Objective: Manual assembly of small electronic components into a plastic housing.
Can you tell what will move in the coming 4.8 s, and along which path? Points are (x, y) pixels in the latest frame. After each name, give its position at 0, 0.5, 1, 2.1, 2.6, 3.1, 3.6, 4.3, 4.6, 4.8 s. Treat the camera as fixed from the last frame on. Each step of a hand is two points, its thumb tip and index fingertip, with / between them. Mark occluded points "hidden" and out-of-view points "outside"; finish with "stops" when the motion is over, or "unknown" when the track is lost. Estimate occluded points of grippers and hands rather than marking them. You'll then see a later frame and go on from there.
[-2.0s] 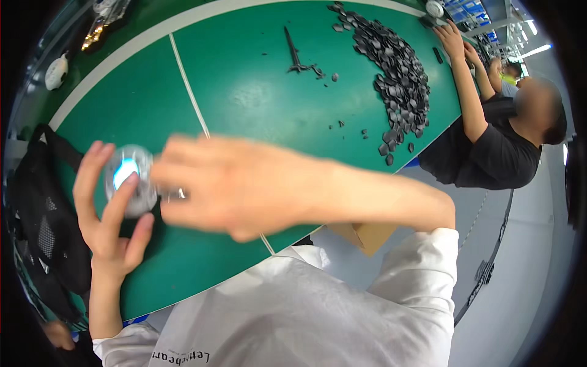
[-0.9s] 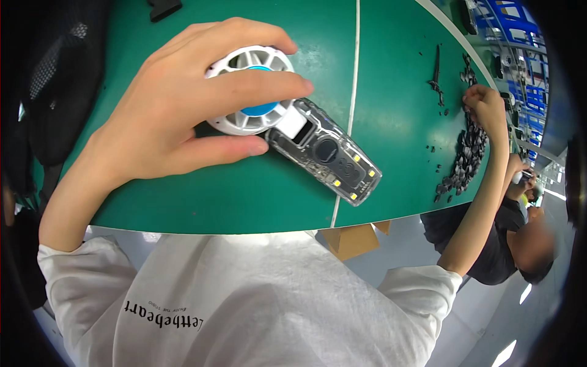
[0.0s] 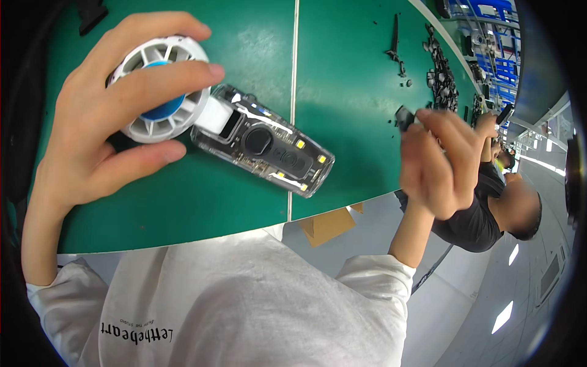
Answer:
white handheld fan with clear handle: (222, 121) (251, 107) (236, 100) (231, 104) (220, 104) (206, 123) (226, 100) (196, 65) outside (249, 9)
black pentagon plastic piece: (404, 117) (319, 147) (226, 129) (227, 118) (216, 120) (203, 130) (192, 84) (143, 45) outside (200, 5)
left hand: (172, 154)/(202, 85) (189, 142)/(231, 76) (211, 140)/(259, 71) (210, 115)/(251, 41) (205, 114)/(240, 44) (174, 133)/(216, 46) (182, 98)/(198, 41) (143, 66)/outside (149, 25)/outside (168, 41)/outside
right hand: (411, 124)/(414, 128) (330, 155)/(334, 152) (259, 125)/(237, 118) (252, 128)/(235, 121) (230, 128)/(226, 122) (224, 124)/(221, 121) (225, 74)/(237, 57) (406, 8)/(403, 2) (433, 78)/(436, 71) (443, 92)/(446, 90)

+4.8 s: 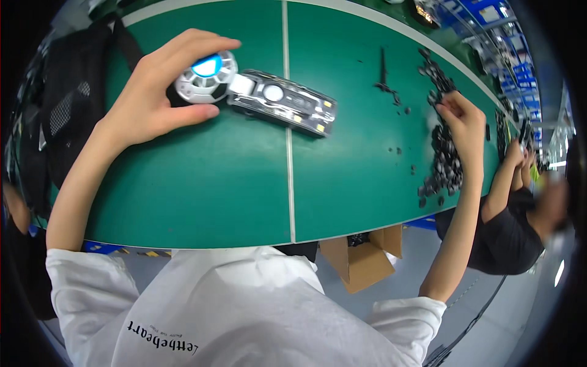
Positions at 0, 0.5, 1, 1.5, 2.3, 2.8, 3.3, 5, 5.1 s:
white handheld fan with clear handle: (249, 90) (248, 104) (236, 102) (236, 102) (234, 113) (230, 114) (232, 113) (240, 128) (241, 128)
black pentagon plastic piece: (439, 101) (290, 125) (243, 132) (238, 131) (228, 140) (208, 135) (231, 153) (263, 163) (263, 164)
left hand: (206, 115)/(230, 51) (212, 136)/(237, 82) (220, 143)/(210, 134) (217, 145)/(221, 125) (211, 156)/(245, 99) (212, 153)/(237, 95) (211, 158)/(228, 101) (213, 191)/(239, 118) (213, 193)/(239, 120)
right hand: (442, 111)/(444, 107) (289, 126)/(288, 134) (242, 146)/(242, 131) (246, 147)/(247, 130) (239, 145)/(236, 127) (230, 139)/(228, 114) (440, 105)/(441, 103) (425, 99)/(430, 96) (428, 99)/(432, 97)

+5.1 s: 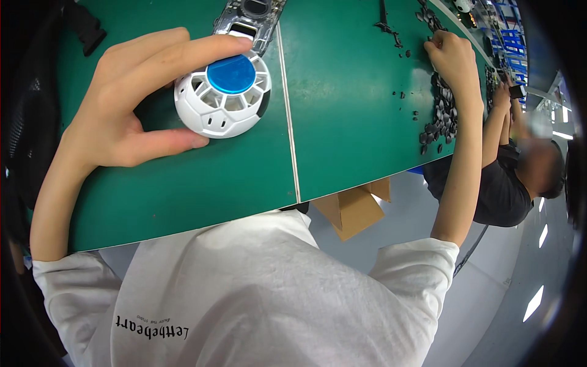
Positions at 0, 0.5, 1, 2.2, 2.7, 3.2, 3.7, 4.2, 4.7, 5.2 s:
white handheld fan with clear handle: (237, 57) (274, 42) (312, 63) (344, 38) (336, 30) (258, 26) (278, 33) (377, 37) (345, 22) (314, 13)
black pentagon plastic piece: (264, 103) (307, 85) hidden hidden hidden hidden hidden hidden hidden hidden
black pentagon plastic piece: hidden (388, 110) (404, 80) (350, 60) (316, 74) (287, 89) (334, 58) (347, 52) (359, 47) (371, 43)
black pentagon plastic piece: hidden hidden hidden hidden hidden hidden (427, 28) (386, 54) (355, 52) (330, 49)
left hand: (199, 148)/(231, 49) (228, 117)/(274, 28) (331, 104)/(402, 64) (353, 90)/(394, 39) (305, 106)/(349, 57) (231, 83)/(298, 37) (263, 71)/(332, 37) (360, 62)/(398, 32) (344, 69)/(388, 30) (312, 49)/(372, 20)
right hand: (432, 49)/(435, 47) (407, 107)/(413, 101) (413, 109)/(436, 95) (359, 68)/(377, 43) (347, 71)/(361, 55) (424, 39)/(427, 39) (423, 56)/(424, 51) (377, 66)/(405, 53) (358, 62)/(393, 33) (437, 46)/(437, 33)

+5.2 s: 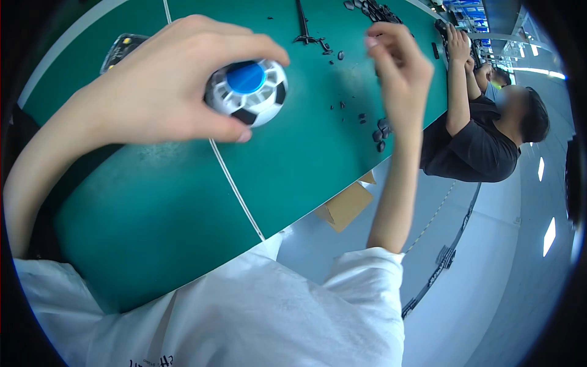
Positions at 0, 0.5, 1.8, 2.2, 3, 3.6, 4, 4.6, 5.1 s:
white handheld fan with clear handle: (220, 84) (334, 94) (270, 175) (286, 156) (309, 123) (316, 90) (332, 88) hidden outside
black pentagon plastic piece: (244, 117) (350, 114) hidden hidden hidden hidden hidden hidden hidden
black pentagon plastic piece: hidden hidden (349, 82) (399, 87) (375, 105) (375, 81) hidden hidden hidden
left hand: (230, 121)/(275, 67) (335, 101)/(370, 79) (268, 147)/(325, 113) (322, 128)/(368, 112) (372, 114)/(386, 77) (368, 71)/(414, 60) (364, 66)/(406, 49) unknown
right hand: (362, 51)/(360, 36) (392, 46)/(393, 29) (364, 90)/(356, 75) (397, 91)/(402, 78) (373, 112)/(401, 94) (370, 78)/(379, 56) (378, 84)/(394, 41) (377, 91)/(386, 61) (428, 85)/(431, 72)

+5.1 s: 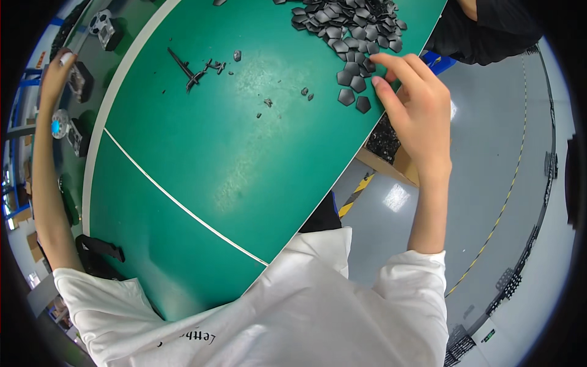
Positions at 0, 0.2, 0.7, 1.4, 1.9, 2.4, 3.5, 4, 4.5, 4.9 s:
white handheld fan with clear handle: (78, 76) (83, 105) (172, 157) (200, 124) (219, 147) (194, 181) (210, 175) (212, 183) (185, 160) (195, 164)
black pentagon plastic piece: hidden (369, 72) (365, 85) (282, 117) (198, 173) (178, 193) (183, 199) (179, 194) (156, 179) (173, 186)
left hand: (81, 60)/(78, 59) (82, 68)/(79, 66) (160, 121)/(167, 89) (193, 150)/(182, 116) (202, 182)/(194, 148) (178, 197)/(161, 170) (177, 203)/(154, 166) (187, 199)/(169, 153) (165, 192)/(146, 146) (166, 204)/(147, 158)
right hand: (387, 84)/(380, 64) (382, 82)/(373, 67) (375, 95)/(369, 83) (298, 116)/(282, 105) (205, 167)/(200, 169) (184, 187)/(174, 193) (190, 193)/(171, 188) (203, 173)/(197, 165) (373, 97)/(373, 86) (370, 93)/(371, 86)

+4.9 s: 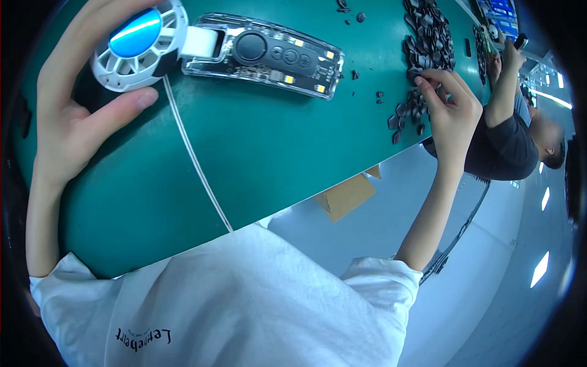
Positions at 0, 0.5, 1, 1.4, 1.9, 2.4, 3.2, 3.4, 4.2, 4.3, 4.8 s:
white handheld fan with clear handle: (211, 48) (239, 21) (294, 1) (353, 10) outside outside outside outside (269, 6) (270, 9) (262, 19)
black pentagon plastic piece: (166, 63) (205, 31) hidden hidden hidden hidden hidden hidden hidden hidden hidden
black pentagon plastic piece: (415, 74) (391, 80) (321, 25) (376, 64) outside (287, 11) (231, 3) (281, 32) (327, 19) (329, 21) hidden
black pentagon plastic piece: hidden hidden hidden hidden hidden hidden hidden (447, 68) (368, 26) (370, 33) (365, 18)
left hand: (135, 92)/(157, 0) (158, 56)/outside (234, 45)/outside (304, 58)/outside (278, 18)/outside (266, 18)/outside (235, 33)/outside (220, 63)/outside (253, 78)/outside (256, 81)/outside (255, 78)/outside
right hand: (419, 83)/(423, 78) (395, 86)/(399, 79) (342, 65)/(348, 29) (374, 81)/(380, 49) (303, 8)/outside (298, 28)/outside (455, 54)/(456, 41) (451, 70)/(453, 68) (381, 38)/(375, 26) (381, 40)/(376, 27) (373, 34)/(380, 18)

